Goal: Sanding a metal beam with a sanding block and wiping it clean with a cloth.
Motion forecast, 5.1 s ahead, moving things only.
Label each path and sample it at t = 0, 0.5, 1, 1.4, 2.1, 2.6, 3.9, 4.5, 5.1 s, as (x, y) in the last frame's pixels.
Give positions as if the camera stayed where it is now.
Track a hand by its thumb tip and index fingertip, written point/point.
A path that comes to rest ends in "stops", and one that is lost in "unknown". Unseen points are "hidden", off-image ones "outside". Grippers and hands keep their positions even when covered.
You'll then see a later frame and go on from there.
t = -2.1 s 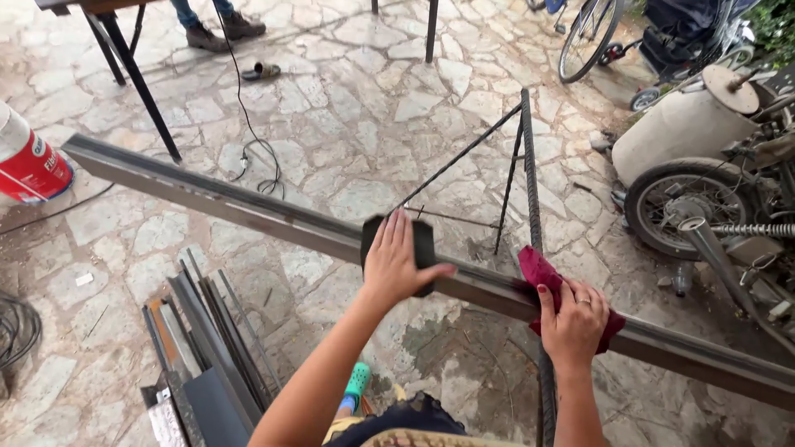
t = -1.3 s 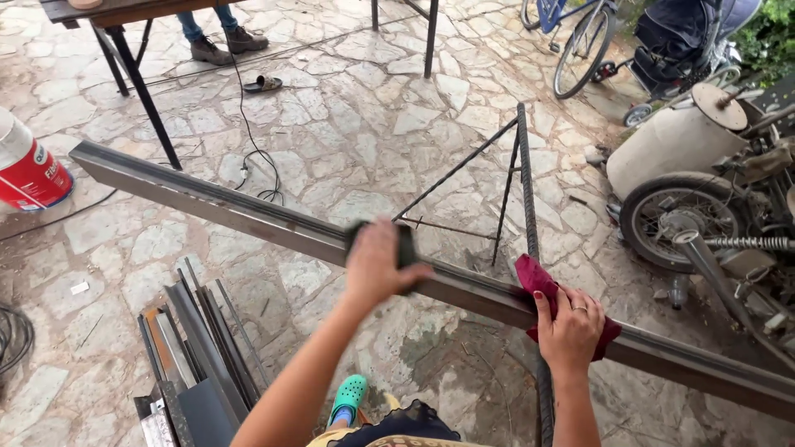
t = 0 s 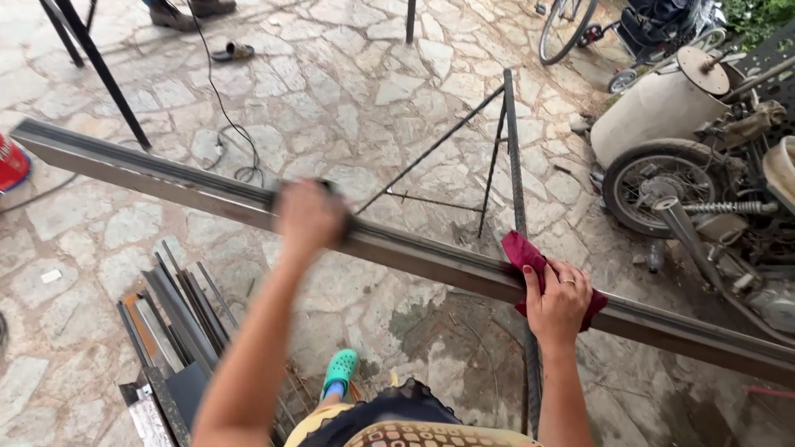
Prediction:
black sanding pad: (311, 212) (244, 190) (242, 191) (329, 227) (374, 248) (395, 258) (277, 212) (262, 209) (316, 215)
dark red cloth: (548, 281) (397, 239) (432, 257) (537, 283) stops
left hand: (336, 201)/(323, 192) (278, 174)/(245, 168) (269, 176)/(244, 167) (381, 258)/(346, 207) (417, 289)/(382, 222) (440, 309)/(411, 235) (350, 264)/(308, 195) (321, 246)/(277, 186) (374, 264)/(336, 197)
right hand: (525, 270)/(542, 265) (366, 257)/(384, 226) (417, 272)/(426, 239) (513, 271)/(529, 264) stops

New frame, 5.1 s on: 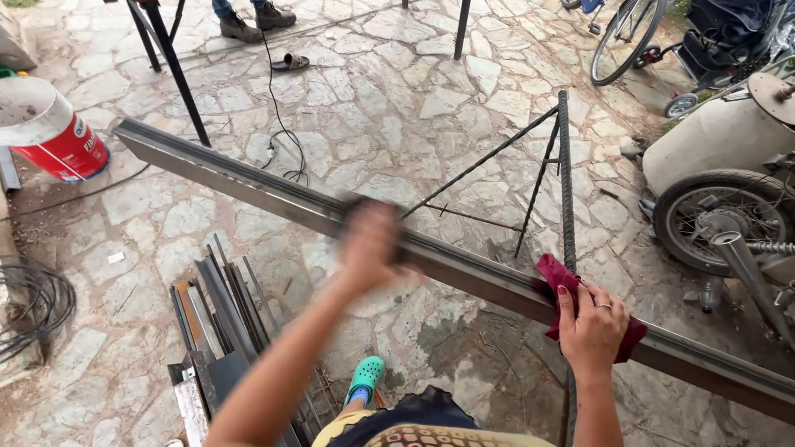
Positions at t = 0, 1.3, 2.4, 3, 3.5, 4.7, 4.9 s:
black sanding pad: (370, 227) (435, 261) (325, 214) (319, 215) (422, 254) (364, 232) (298, 197)
dark red cloth: (586, 308) (586, 308) (584, 309) (400, 239) (593, 307) stops
left hand: (423, 280)/(390, 210) (474, 315)/(442, 241) (387, 247)/(335, 194) (348, 286)/(334, 199) (463, 310)/(442, 230) (373, 247)/(374, 221) (359, 244)/(325, 185)
right hand: (560, 293)/(576, 288) (559, 292)/(576, 287) (558, 292)/(573, 287) (382, 265)/(398, 226) (572, 292)/(586, 285) stops

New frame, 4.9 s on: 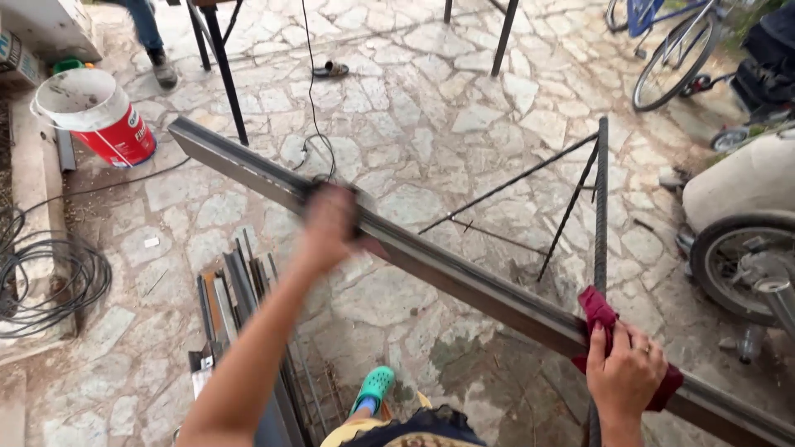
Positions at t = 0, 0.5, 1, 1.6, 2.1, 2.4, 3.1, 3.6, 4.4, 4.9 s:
black sanding pad: (333, 209) (341, 217) (362, 231) (288, 189) (348, 211) (338, 212) (486, 294) (274, 190) (278, 189) (417, 252)
dark red cloth: (620, 349) (619, 347) (616, 349) (619, 347) (622, 349) (622, 351) (618, 348) (588, 334) (439, 254) (663, 365)
left hand: (387, 260)/(360, 199) (375, 260)/(353, 199) (380, 271)/(366, 206) (359, 236)/(317, 178) (378, 250)/(373, 198) (387, 255)/(368, 202) (523, 362)/(508, 276) (324, 214)/(287, 170) (326, 237)/(291, 171) (459, 309)/(442, 236)
right hand: (601, 331)/(617, 328) (598, 331)/(615, 327) (595, 329)/(615, 326) (596, 328)/(616, 326) (595, 328)/(615, 327) (595, 328)/(614, 327) (593, 326)/(612, 325) (556, 305)/(570, 310) (415, 263)/(421, 228) (637, 345)/(657, 347)

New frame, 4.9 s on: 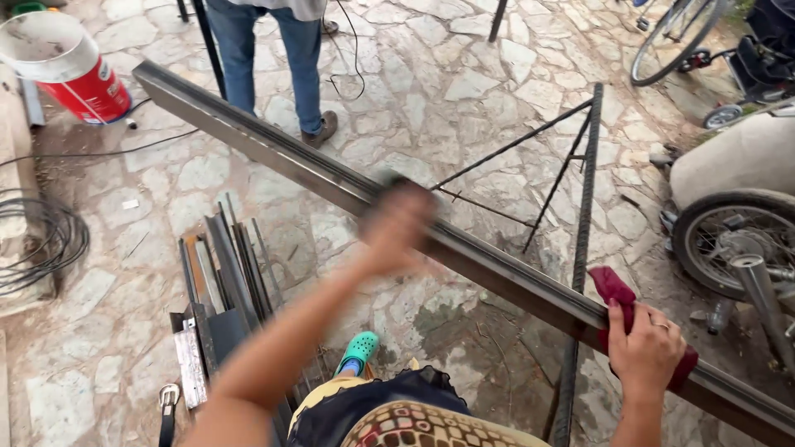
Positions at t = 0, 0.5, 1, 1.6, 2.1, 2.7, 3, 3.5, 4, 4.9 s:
black sanding pad: (400, 211) (367, 200) (463, 257) (396, 224) (411, 221) (481, 271) (466, 247) (513, 283) (425, 222) (507, 287)
left hand: (441, 269)/(426, 196) (401, 238)/(387, 185) (504, 312)/(481, 234) (437, 279)/(414, 210) (482, 280)/(451, 209) (524, 342)/(503, 255) (523, 323)/(501, 236) (553, 375)/(546, 276) (491, 266)/(452, 199) (540, 374)/(538, 276)

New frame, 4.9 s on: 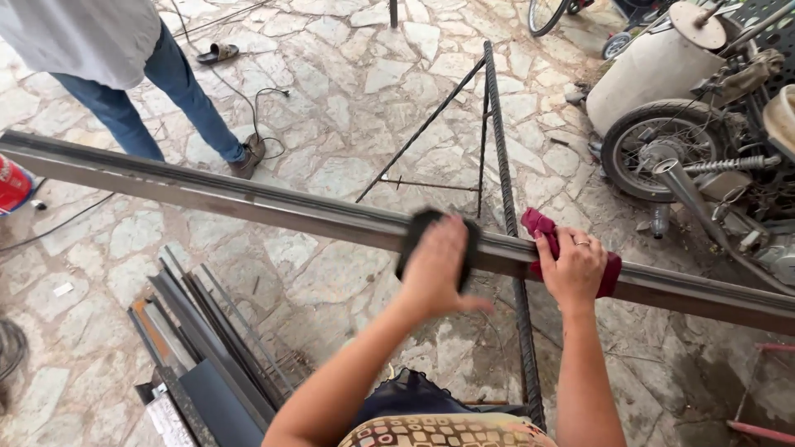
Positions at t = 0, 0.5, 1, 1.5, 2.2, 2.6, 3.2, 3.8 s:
black sanding pad: (437, 248) (427, 241) (425, 230) (464, 235) (459, 229) (265, 196) (236, 192) (439, 248)
dark red cloth: (566, 252) (565, 252) (566, 252) (566, 249) (565, 253) (564, 252) (304, 198) (572, 256)
left hand: (487, 317)/(462, 229) (487, 295)/(447, 216) (488, 282)/(448, 209) (513, 293)/(485, 217) (510, 284)/(483, 211) (324, 225)/(287, 171) (287, 248)/(246, 169) (467, 317)/(454, 230)
right hand: (537, 237)/(557, 233) (537, 238)/(556, 232) (536, 235)/(556, 230) (537, 235)/(556, 231) (537, 234)/(556, 230) (537, 232)/(554, 232) (269, 204)/(279, 170) (551, 245)/(566, 238)

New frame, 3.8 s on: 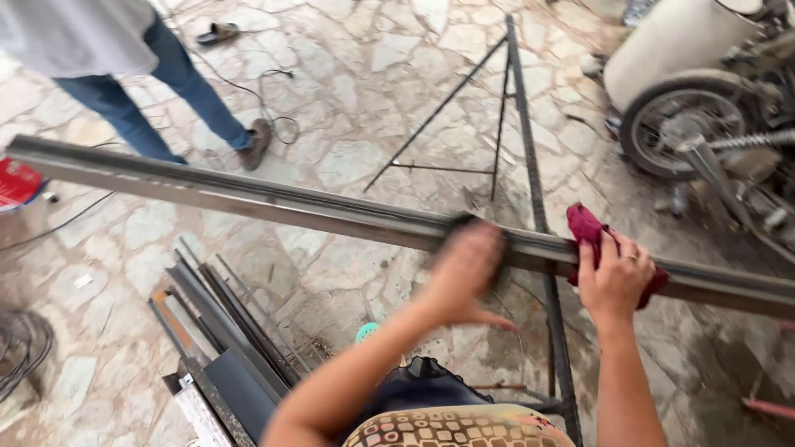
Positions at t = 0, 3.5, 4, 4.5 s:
black sanding pad: (471, 251) (154, 175) (91, 157) (176, 175)
left hand: (502, 323)/(487, 231) (214, 212)/(165, 154) (182, 177)/(131, 143) (248, 186)/(196, 153)

